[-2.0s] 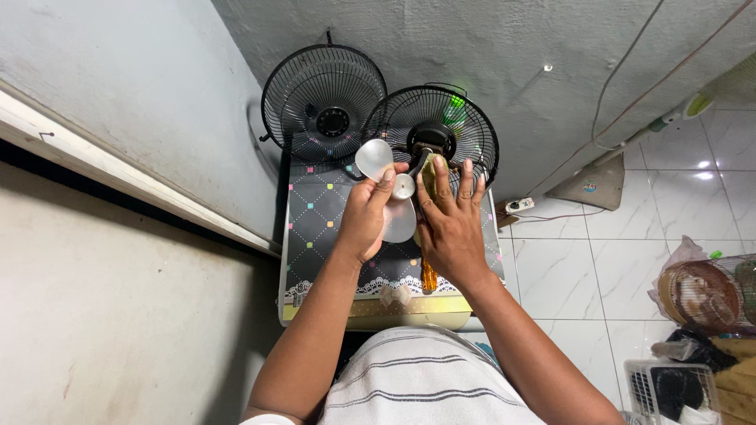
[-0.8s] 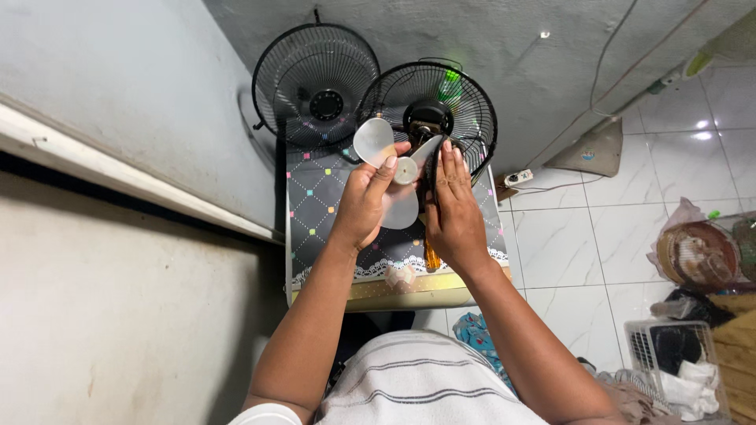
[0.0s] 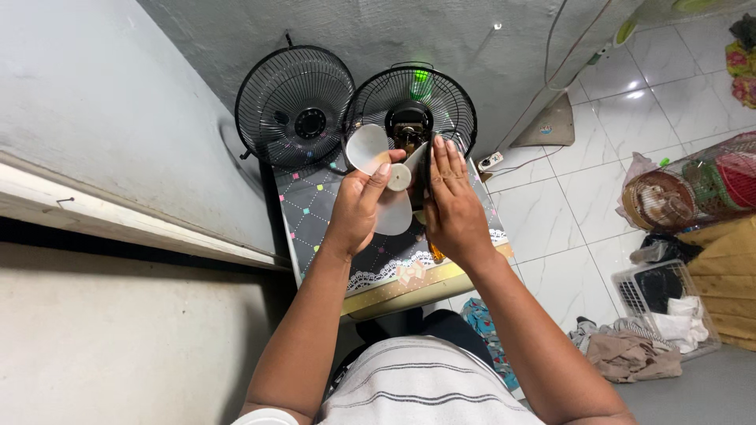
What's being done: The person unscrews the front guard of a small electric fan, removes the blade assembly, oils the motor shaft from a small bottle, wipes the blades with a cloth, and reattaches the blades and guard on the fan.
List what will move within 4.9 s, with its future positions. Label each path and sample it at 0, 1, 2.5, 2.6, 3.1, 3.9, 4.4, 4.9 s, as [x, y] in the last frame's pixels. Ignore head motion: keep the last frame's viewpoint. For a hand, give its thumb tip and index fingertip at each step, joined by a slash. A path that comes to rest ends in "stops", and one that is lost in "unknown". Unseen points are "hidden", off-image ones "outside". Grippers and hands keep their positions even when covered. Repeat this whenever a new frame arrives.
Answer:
translucent white three-blade fan propeller: [397, 177] [385, 156] [384, 155] [380, 154] [390, 159] [359, 140] stops
green and dark grey cloth: [430, 177] [421, 152] [401, 152] [397, 149] [413, 183] [386, 174] [381, 165] [382, 177]
left hand: [385, 165]/[404, 156] [382, 155]/[396, 136] [401, 180]/[385, 144] [394, 181]/[374, 134] [399, 166]/[387, 136] [360, 133]/[349, 133] [356, 131]/[345, 132] [357, 132]/[349, 137]
right hand: [429, 193]/[432, 146] [408, 192]/[398, 149] [397, 182]/[387, 154] [401, 187]/[390, 153] [412, 168]/[393, 140] [390, 190]/[379, 154] [386, 186]/[375, 150] [388, 179]/[379, 150]

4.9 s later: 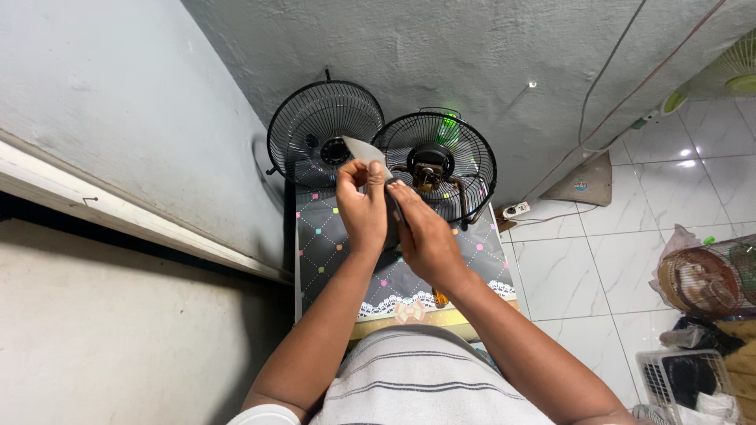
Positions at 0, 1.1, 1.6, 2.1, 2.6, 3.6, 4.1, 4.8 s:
translucent white three-blade fan propeller: [377, 172] [383, 192] [376, 200] [381, 205] [380, 203] [391, 222] [391, 223] [365, 212]
green and dark grey cloth: [395, 213] [420, 181] [409, 183] [406, 209] [415, 187] [419, 218] [424, 250] [438, 245]
left hand: [379, 165]/[371, 169] [389, 177]/[399, 175] [378, 179]/[394, 180] [383, 189]/[400, 190] [379, 182]/[396, 183] [398, 212]/[409, 212] [396, 211]/[412, 213] [361, 195]/[380, 197]
right hand: [401, 215]/[396, 187] [414, 215]/[405, 180] [397, 211]/[391, 172] [409, 206]/[395, 172] [413, 205]/[396, 176] [418, 203]/[426, 203] [431, 208]/[426, 218] [469, 203]/[439, 194]

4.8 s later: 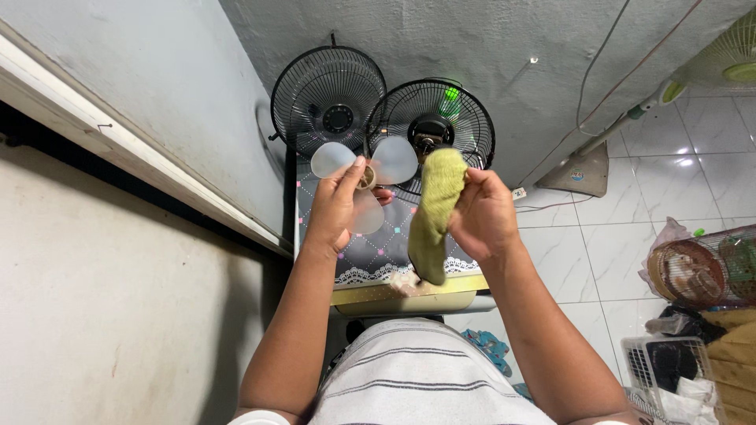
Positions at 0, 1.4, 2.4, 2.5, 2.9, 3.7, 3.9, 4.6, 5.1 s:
translucent white three-blade fan propeller: [365, 178] [405, 168] [382, 165] [372, 162] [359, 173] [372, 194] [379, 196] [379, 192] [382, 189]
green and dark grey cloth: [435, 213] [419, 194] [416, 201] [420, 200] [441, 193] [400, 201] [404, 194] [406, 209] [411, 201]
left hand: [361, 160]/[380, 165] [353, 168]/[391, 151] [362, 162]/[378, 148] [350, 158]/[369, 149] [357, 163]/[370, 165] [376, 175]/[390, 186] [377, 171]/[394, 188] [367, 163]/[393, 187] [375, 161]/[395, 186]
right hand: [467, 171]/[438, 162] [441, 155]/[431, 166] [445, 163]/[436, 161] [458, 158]/[448, 155] [450, 161]/[446, 153] [401, 183]/[412, 149] [401, 173]/[417, 152] [411, 185]/[413, 160] [413, 177]/[412, 160]

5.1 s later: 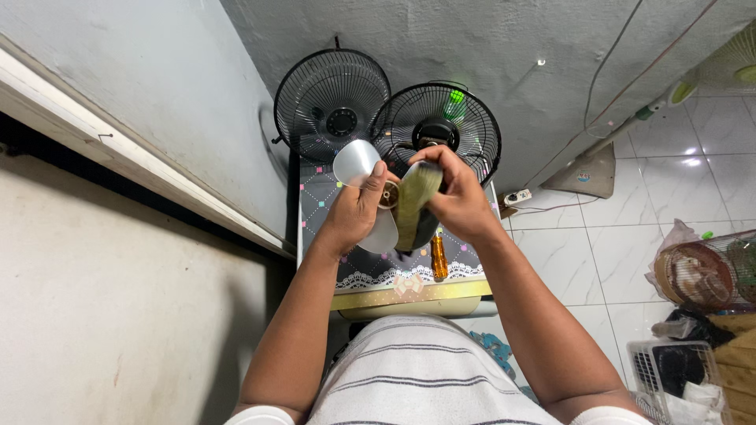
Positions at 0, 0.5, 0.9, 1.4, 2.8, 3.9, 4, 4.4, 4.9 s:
translucent white three-blade fan propeller: [386, 194] [389, 195] [396, 199] [394, 198] [392, 189] [400, 205] [403, 207] [398, 211] [384, 212]
green and dark grey cloth: [416, 205] [422, 203] [428, 196] [423, 205] [413, 221] [434, 198] [434, 196] [429, 206] [413, 218]
left hand: [379, 166]/[399, 190] [382, 169]/[398, 191] [394, 173]/[405, 196] [391, 173]/[403, 189] [376, 169]/[402, 184] [394, 185]/[404, 210] [398, 187]/[403, 209] [397, 191]/[395, 209] [387, 191]/[387, 205]
right hand: [418, 181]/[416, 164] [423, 175]/[421, 170] [433, 175]/[424, 173] [427, 184]/[420, 175] [411, 202]/[421, 180] [443, 178]/[431, 193] [440, 179]/[431, 192] [445, 174]/[428, 192] [432, 179]/[415, 190]

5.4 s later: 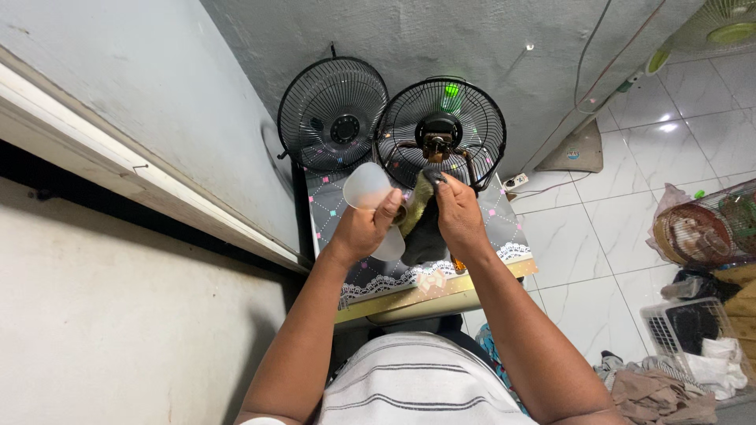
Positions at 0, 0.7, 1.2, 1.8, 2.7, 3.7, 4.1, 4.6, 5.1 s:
translucent white three-blade fan propeller: [396, 213] [397, 187] [394, 195] [375, 185] [378, 195] [357, 187] [388, 195] [395, 203] [393, 207]
green and dark grey cloth: [422, 214] [429, 216] [432, 227] [429, 231] [419, 214] [437, 214] [432, 214] [432, 216] [426, 217]
left hand: [397, 194]/[396, 205] [372, 175]/[401, 179] [385, 179]/[379, 163] [394, 186]/[336, 166] [399, 194]/[338, 174] [366, 182]/[355, 167] [387, 194]/[391, 184] [398, 204]/[405, 196] [395, 206]/[402, 196]
right hand: [437, 182]/[420, 189] [434, 185]/[427, 179] [436, 199]/[419, 190] [424, 201]/[413, 191] [419, 188]/[411, 192] [444, 178]/[424, 185] [418, 181]/[417, 160] [414, 181]/[434, 184] [414, 197]/[433, 187]

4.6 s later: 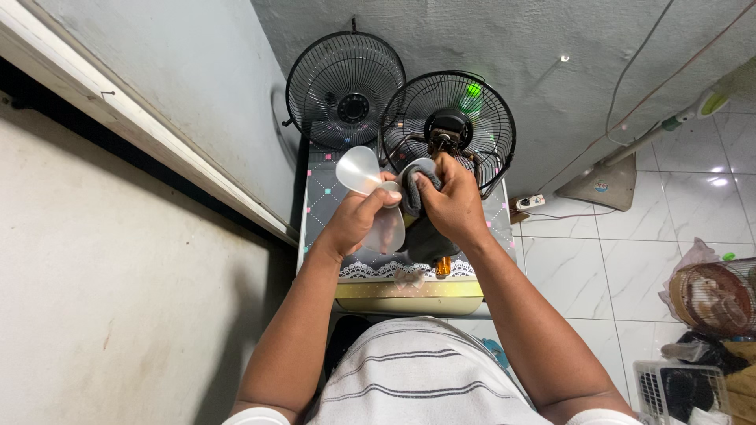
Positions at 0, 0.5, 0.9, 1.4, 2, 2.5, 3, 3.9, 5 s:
translucent white three-blade fan propeller: [389, 194] [386, 197] [386, 196] [393, 207] [395, 208] [387, 193] [381, 200] [357, 172] [383, 194]
green and dark grey cloth: [424, 215] [417, 214] [415, 224] [419, 221] [421, 215] [415, 228] [417, 234] [393, 252] [416, 188]
left hand: [391, 195]/[401, 188] [387, 196]/[397, 188] [375, 171]/[398, 184] [386, 186]/[408, 200] [393, 187]/[404, 201] [377, 172]/[395, 188] [375, 176]/[393, 191] [356, 164]/[369, 157] [385, 185]/[389, 189]
right hand: [414, 176]/[433, 183] [409, 192]/[430, 185] [407, 199]/[422, 174] [416, 184]/[440, 193] [423, 180]/[423, 191] [405, 202]/[415, 176] [426, 203]/[412, 198] [390, 218]/[386, 210] [408, 215]/[402, 198]

